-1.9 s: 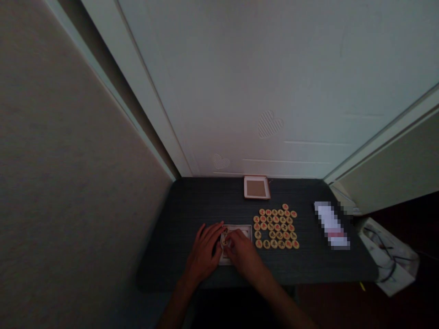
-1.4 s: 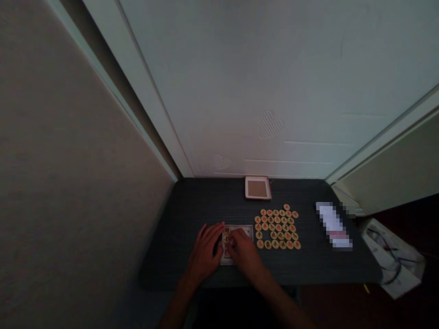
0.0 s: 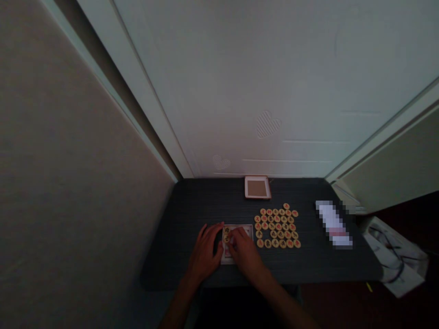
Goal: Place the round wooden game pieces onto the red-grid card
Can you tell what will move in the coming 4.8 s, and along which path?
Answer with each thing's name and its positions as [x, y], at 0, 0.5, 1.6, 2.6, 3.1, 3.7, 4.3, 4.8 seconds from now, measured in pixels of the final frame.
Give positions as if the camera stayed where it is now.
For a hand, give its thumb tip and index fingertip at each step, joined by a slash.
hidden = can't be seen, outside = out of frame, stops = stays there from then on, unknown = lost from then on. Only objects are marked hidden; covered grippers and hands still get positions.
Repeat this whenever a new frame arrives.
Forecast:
round wooden game piece: [285, 227] [285, 227] [285, 227] [286, 227] [285, 228] [286, 228] [286, 227] [271, 232]
left hand: [219, 243]/[226, 227] [219, 242]/[225, 227] [219, 241]/[226, 229] [220, 240]/[226, 230] [220, 240]/[225, 230] [221, 240]/[225, 230] [220, 240]/[224, 228] [244, 243]/[247, 233]
right hand: [232, 245]/[226, 240] [236, 242]/[231, 241] [294, 222]/[292, 219] [287, 229]/[286, 228] [286, 228]/[287, 228] [286, 228]/[287, 228] [286, 227]/[288, 226] [273, 237]/[272, 231]

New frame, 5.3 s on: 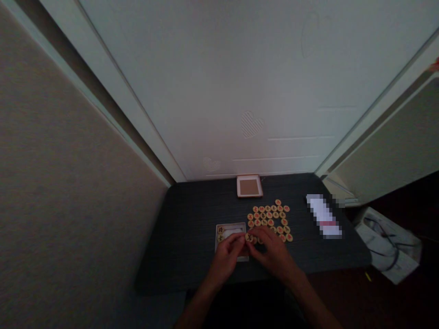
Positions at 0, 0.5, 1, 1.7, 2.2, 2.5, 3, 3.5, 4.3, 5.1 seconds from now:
round wooden game piece: [247, 238] [246, 238] [248, 238] [252, 241] [249, 240] [249, 240] [248, 242] [248, 243] [252, 240] [272, 224]
left hand: [245, 237]/[248, 236] [249, 238]/[252, 239] [249, 242]/[251, 232] [252, 250]/[253, 239] [250, 246]/[250, 237] [250, 246]/[249, 237] [248, 241]/[246, 240] [246, 241]/[247, 240] [237, 240]/[238, 232] [223, 266]/[220, 229]
right hand: [252, 244]/[247, 236] [250, 247]/[246, 236] [251, 244]/[247, 235] [250, 243]/[252, 240] [253, 241]/[251, 238] [252, 244]/[250, 237] [250, 248]/[247, 242] [249, 250]/[248, 241] [254, 244]/[252, 239] [274, 230]/[274, 224]

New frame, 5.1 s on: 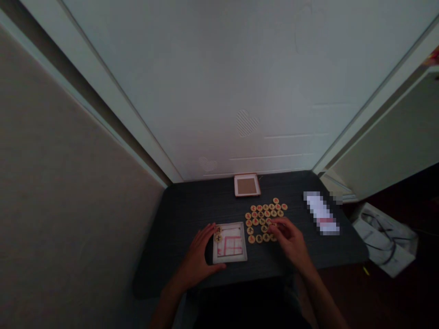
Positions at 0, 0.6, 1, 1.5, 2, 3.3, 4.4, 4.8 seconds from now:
round wooden game piece: [270, 223] [275, 222] [275, 222] [261, 228] [246, 241] [224, 240] [221, 238] [220, 241]
left hand: [221, 266]/[217, 230] [223, 259]/[218, 226] [222, 257]/[218, 225] [226, 238]/[226, 225] [243, 243]/[243, 238] [223, 247]/[226, 237] [214, 246]/[215, 240] [214, 245]/[215, 243]
right hand: [271, 229]/[271, 223] [275, 227]/[274, 222] [277, 225]/[274, 221] [265, 232]/[261, 224] [248, 247]/[243, 239] [228, 247]/[222, 236] [223, 239]/[222, 235] [221, 243]/[219, 243]

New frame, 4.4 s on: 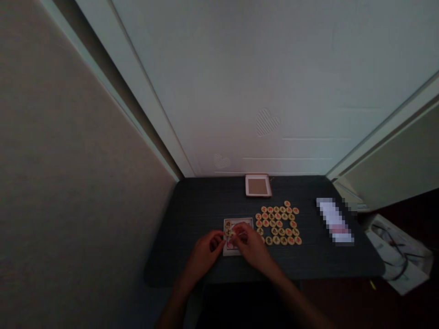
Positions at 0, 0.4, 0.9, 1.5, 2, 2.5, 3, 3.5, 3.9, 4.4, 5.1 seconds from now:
round wooden game piece: [232, 235] [230, 238] [229, 238] [228, 239] [228, 240] [228, 241] [228, 240] [236, 224] stops
left hand: [224, 242]/[226, 237] [224, 241]/[226, 239] [225, 241]/[227, 239] [224, 242]/[227, 239] [223, 241]/[226, 239] [224, 241]/[227, 239] [223, 241]/[227, 239] [223, 240]/[226, 238] [223, 240]/[226, 238] [230, 229]/[229, 218] [234, 226]/[236, 217]
right hand: [234, 237]/[233, 232] [232, 240]/[229, 240] [231, 239]/[229, 239] [231, 239]/[229, 241] [233, 245]/[228, 241] [233, 247]/[228, 239] [231, 244]/[229, 241] [239, 228]/[236, 226] [236, 227]/[234, 227] [249, 237]/[245, 234] [252, 247]/[248, 243]

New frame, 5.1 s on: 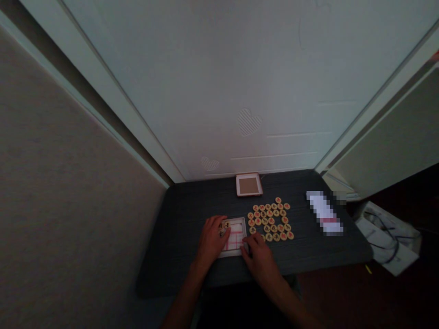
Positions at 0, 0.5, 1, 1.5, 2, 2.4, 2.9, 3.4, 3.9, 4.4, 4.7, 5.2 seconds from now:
left hand: [227, 228]/[228, 218] [223, 232]/[223, 222] [226, 229]/[225, 218] [226, 229]/[227, 218] [223, 233]/[224, 223] [224, 233]/[224, 223] [240, 237]/[242, 233] [212, 227]/[214, 224] [215, 232]/[216, 226] stops
right hand: [245, 247]/[241, 244] [245, 249]/[242, 245] [247, 247]/[243, 245] [250, 248]/[245, 248] [249, 249]/[245, 249] [260, 246]/[255, 243] [290, 234]/[289, 231] [299, 224]/[297, 223] [293, 223]/[293, 223] [290, 220]/[289, 219] [277, 233]/[274, 219] [265, 246]/[258, 238]

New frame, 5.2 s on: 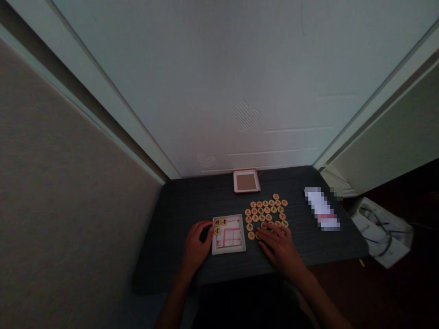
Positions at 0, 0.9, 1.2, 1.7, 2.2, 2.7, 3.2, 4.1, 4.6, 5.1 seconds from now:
round wooden game piece: [259, 236] [259, 247] [259, 247] [259, 255] [263, 245] [255, 238] [250, 238] [250, 236] [250, 238] [251, 240]
left hand: [213, 229]/[214, 224] [213, 229]/[213, 224] [213, 229]/[213, 224] [213, 229]/[213, 224] [213, 229]/[213, 224] [249, 239]/[248, 232] [252, 241]/[252, 237] [249, 241]/[250, 232] [251, 244]/[251, 235] [253, 247]/[254, 236]
right hand: [262, 243]/[255, 234] [264, 257]/[256, 250] [263, 258]/[256, 250] [262, 262]/[255, 256] [267, 252]/[263, 241] [260, 247]/[255, 234] [255, 249]/[249, 239] [254, 245]/[249, 233] [253, 243]/[249, 234] [255, 238]/[253, 237]

